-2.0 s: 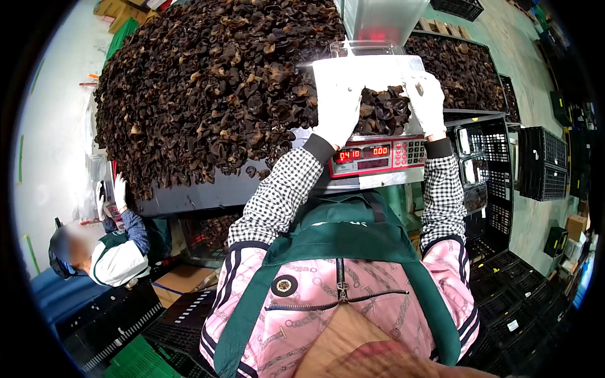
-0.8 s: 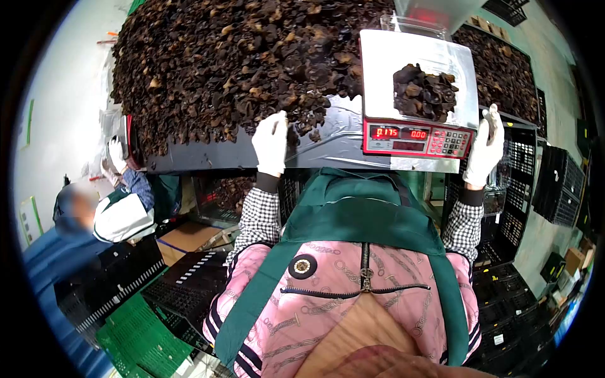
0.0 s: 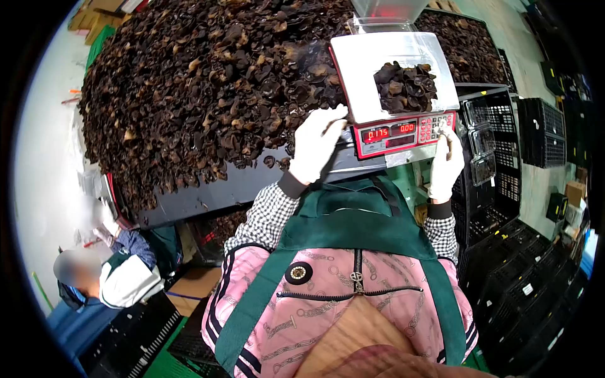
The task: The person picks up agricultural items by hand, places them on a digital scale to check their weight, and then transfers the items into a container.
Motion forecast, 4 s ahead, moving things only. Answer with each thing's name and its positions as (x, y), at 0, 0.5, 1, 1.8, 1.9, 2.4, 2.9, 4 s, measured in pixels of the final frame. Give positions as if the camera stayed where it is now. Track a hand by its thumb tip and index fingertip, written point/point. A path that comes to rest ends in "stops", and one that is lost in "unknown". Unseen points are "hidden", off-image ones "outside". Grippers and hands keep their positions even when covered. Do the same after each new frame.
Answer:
left hand: (339, 123)/(341, 112) (320, 95)/(320, 87) (322, 94)/(317, 80) (324, 96)/(326, 90) (320, 99)/(325, 88) (371, 23)/(349, 10) (380, 105)/(382, 89) (426, 66)/(419, 56)
right hand: (442, 137)/(444, 127) (462, 134)/(462, 124) (458, 119)/(456, 110) (459, 125)/(455, 113) (457, 125)/(456, 115) (442, 109)/(437, 104) (451, 107)/(440, 104) (441, 106)/(440, 97)

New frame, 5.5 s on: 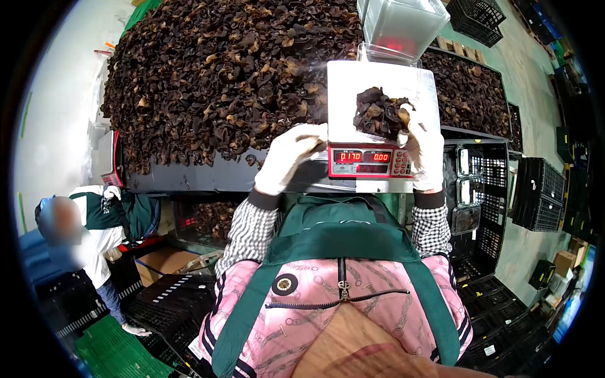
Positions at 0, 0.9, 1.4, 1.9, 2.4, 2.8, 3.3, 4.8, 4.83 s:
small black wood ear mushroom piece: (405, 109) (297, 138) (293, 156) (374, 94) hidden hidden hidden hidden hidden
left hand: (312, 140)/(320, 129) (250, 194)/(253, 188) (288, 166)/(284, 140) (359, 119)/(361, 100) (335, 107)/(339, 98) (344, 85)/(346, 81) (370, 43)/(370, 45) (381, 102)/(381, 72) (379, 107)/(381, 78)
right hand: (413, 118)/(409, 109) (300, 161)/(296, 152) (308, 164)/(299, 154) (408, 109)/(410, 102) (403, 108)/(403, 91) (418, 108)/(418, 95) (425, 146)/(421, 146) (406, 112)/(415, 103) (402, 114)/(409, 105)

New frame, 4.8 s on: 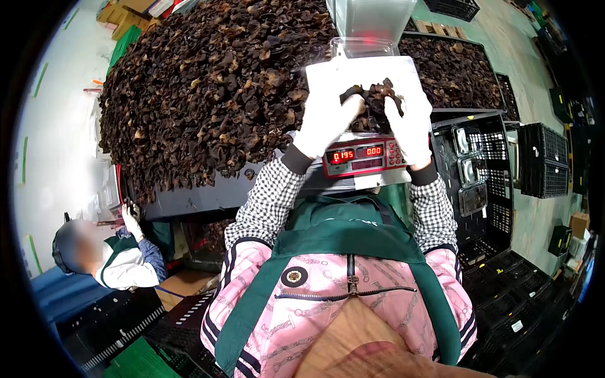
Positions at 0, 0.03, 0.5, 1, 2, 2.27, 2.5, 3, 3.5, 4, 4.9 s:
brown wood ear mushroom piece: (354, 93) (352, 98) (317, 133) (275, 149) (293, 153) (286, 136) (342, 110) (382, 93) hidden hidden hidden
left hand: (357, 98)/(351, 68) (357, 103)/(353, 74) (316, 144)/(319, 123) (279, 158)/(273, 137) (286, 157)/(286, 137) (288, 145)/(282, 123) (343, 119)/(340, 98) (374, 87)/(371, 78) (322, 41)/(340, 50) (336, 129)/(328, 108) (328, 72)/(321, 55)
right hand: (386, 102)/(393, 92) (382, 105)/(388, 95) (326, 133)/(321, 129) (307, 134)/(301, 130) (297, 148)/(296, 149) (307, 152)/(301, 152) (334, 163)/(331, 170) (390, 169)/(382, 170) (409, 132)/(404, 131) (409, 131)/(404, 131) (396, 89)/(396, 81)

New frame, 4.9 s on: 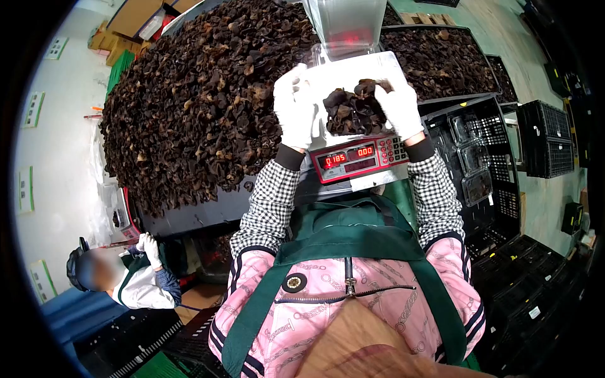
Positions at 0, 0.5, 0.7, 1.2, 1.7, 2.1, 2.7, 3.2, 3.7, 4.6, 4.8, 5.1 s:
clear plastic clamshell container: (354, 102) (358, 102) (354, 100) (352, 101) (358, 112) (361, 111) (488, 197) (483, 217) stops
clear plastic clamshell container: hidden hidden hidden hidden hidden hidden hidden hidden outside (343, 104) stops
left hand: (305, 81)/(296, 65) (355, 85)/(351, 72) (320, 69)/(310, 58) (294, 47)/(321, 55) (327, 138)/(320, 122) (328, 128)/(327, 120) (424, 88)/(426, 68) (347, 3)/outside outside (248, 160)/(240, 150) (245, 165)/(241, 159) (249, 155)/(240, 143)
right hand: (377, 87)/(377, 79) (374, 94)/(368, 81) (371, 97)/(363, 82) (386, 99)/(378, 83) (393, 133)/(391, 127) (398, 129)/(395, 128) (485, 202)/(489, 204) (492, 216)/(502, 219) (496, 169)/(501, 164) (361, 162)/(352, 164) (294, 173)/(286, 176) (272, 168)/(266, 167)

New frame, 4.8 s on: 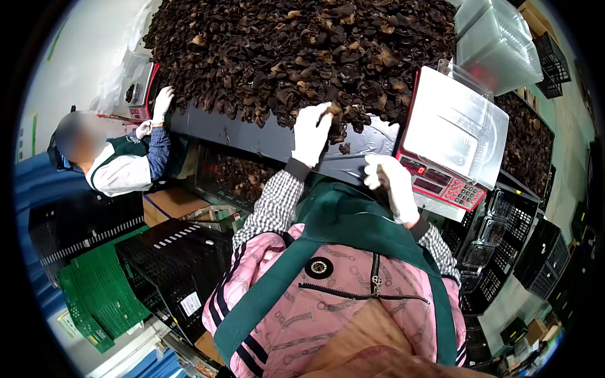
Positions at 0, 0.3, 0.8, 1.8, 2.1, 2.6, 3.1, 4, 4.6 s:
brown wood ear mushroom bunch: (334, 112) (342, 110) (358, 146) (411, 153) (476, 152) (445, 149) stops
tan wood ear mushroom piece: hidden hidden hidden hidden (429, 94) (449, 126) stops
dark wood ear mushroom piece: hidden hidden hidden hidden hidden hidden (350, 81) (461, 142) (470, 144)
curly wood ear mushroom cluster: hidden hidden hidden hidden hidden hidden hidden (337, 67) (402, 127)
left hand: (328, 116)/(328, 108) (347, 111)/(344, 94) (361, 134)/(367, 121) (400, 77)/(395, 51) (431, 104)/(433, 84) (354, 71)/(349, 55) (344, 89)/(345, 73) (329, 60)/(341, 57) (388, 114)/(398, 111)
right hand: (384, 162)/(371, 158) (359, 138)/(351, 133) (363, 158)/(365, 129) (407, 141)/(402, 131) (467, 140)/(478, 132) (463, 144)/(467, 130) (386, 115)/(369, 107) (454, 134)/(453, 121) (407, 136)/(416, 115)

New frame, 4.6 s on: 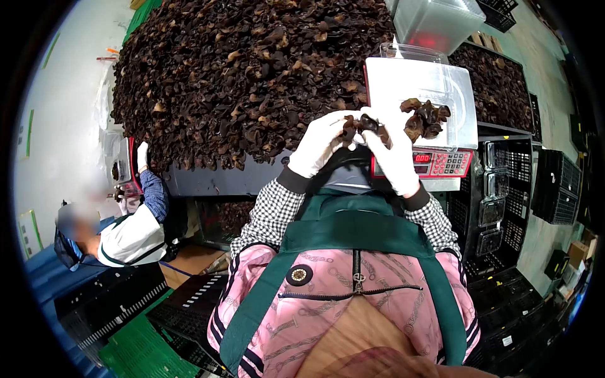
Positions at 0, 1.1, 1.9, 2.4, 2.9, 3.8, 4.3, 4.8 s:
curly wood ear mushroom cluster: (360, 128) (367, 140) (337, 151) (333, 155) (331, 157) (331, 158) (346, 151) (407, 109)
left hand: (342, 121)/(353, 114) (357, 150)/(354, 114) (329, 163)/(319, 125) (326, 169)/(315, 130) (324, 168)/(311, 130) (328, 167)/(326, 146) (345, 158)/(344, 140) (404, 134)/(406, 115)
right hand: (367, 134)/(369, 111) (373, 147)/(373, 119) (346, 155)/(335, 139) (334, 157)/(328, 145) (337, 152)/(331, 144) (340, 152)/(330, 152) (364, 155)/(360, 142) (426, 158)/(422, 147)

